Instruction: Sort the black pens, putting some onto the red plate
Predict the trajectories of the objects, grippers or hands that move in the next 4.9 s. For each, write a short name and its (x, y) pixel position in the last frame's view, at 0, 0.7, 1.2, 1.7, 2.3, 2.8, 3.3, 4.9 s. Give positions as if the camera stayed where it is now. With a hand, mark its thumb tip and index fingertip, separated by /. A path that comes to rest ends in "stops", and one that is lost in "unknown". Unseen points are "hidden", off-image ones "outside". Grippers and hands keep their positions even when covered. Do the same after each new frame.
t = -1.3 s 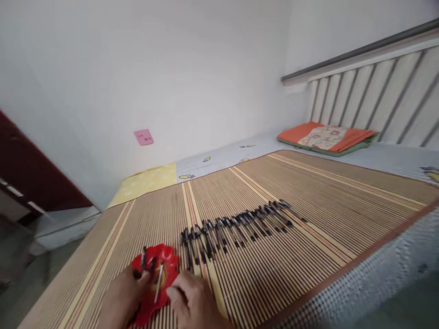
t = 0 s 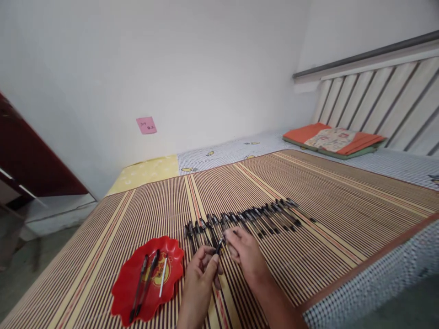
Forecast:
black pen: (215, 253) (214, 252) (216, 256) (217, 266) (218, 275) (221, 280) (216, 275) (224, 251)
black pen cap: (243, 234) (232, 238) (233, 238) (232, 239) (233, 238) (242, 232) hidden (297, 193)
left hand: (222, 252)/(219, 254) (220, 251)/(217, 259) (224, 253)/(217, 259) (223, 251)/(222, 264) (224, 252)/(224, 265) (227, 256)/(227, 275) (221, 253)/(219, 260) (233, 251)/(231, 250)
right hand: (228, 230)/(229, 235) (222, 238)/(219, 241) (222, 236)/(220, 242) (220, 237)/(219, 243) (220, 237)/(218, 243) (231, 228)/(230, 233) unknown

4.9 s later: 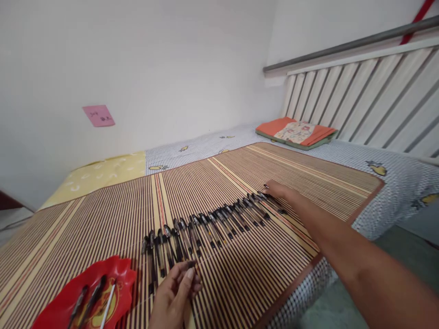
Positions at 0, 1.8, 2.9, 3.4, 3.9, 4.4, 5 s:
black pen: (184, 269) outside hidden hidden hidden hidden hidden
black pen: (93, 302) hidden (169, 263) (167, 263) (169, 280) (173, 275) (169, 295)
black pen cap: hidden hidden (161, 253) (180, 247) (176, 250) stops
left hand: (193, 268)/(195, 263) outside (145, 283)/(152, 281) (149, 280)/(156, 269) (152, 275)/(161, 293) (158, 276)/(161, 284) (160, 273)/(164, 291)
right hand: (264, 192)/(266, 193) (85, 319)/(76, 322) (152, 250)/(164, 262) (162, 246)/(170, 252) (157, 255)/(160, 256) (160, 253)/(163, 257) (158, 256)/(160, 261)

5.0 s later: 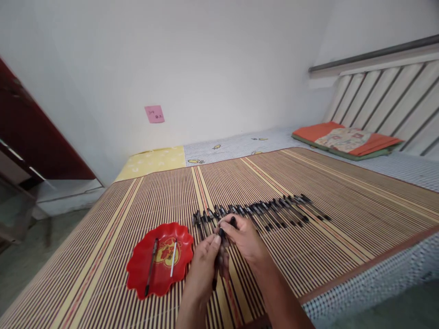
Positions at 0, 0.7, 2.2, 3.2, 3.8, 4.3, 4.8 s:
black pen: (217, 258) (209, 265) (192, 231) (189, 246) (188, 238) (188, 237) (180, 234)
black pen cap: (233, 222) (276, 211) (251, 209) (224, 223) (195, 212) (199, 212) hidden
left hand: (223, 234)/(224, 248) (220, 239)/(218, 251) (192, 219)/(193, 228) (186, 234)/(188, 237) (190, 236)/(190, 229) (189, 237)/(194, 230) (180, 233)/(183, 224)
right hand: (220, 222)/(219, 226) (275, 199)/(273, 206) (245, 203)/(244, 210) (213, 224)/(215, 229) (191, 218)/(192, 216) (199, 212)/(195, 216) (186, 221)/(185, 216)

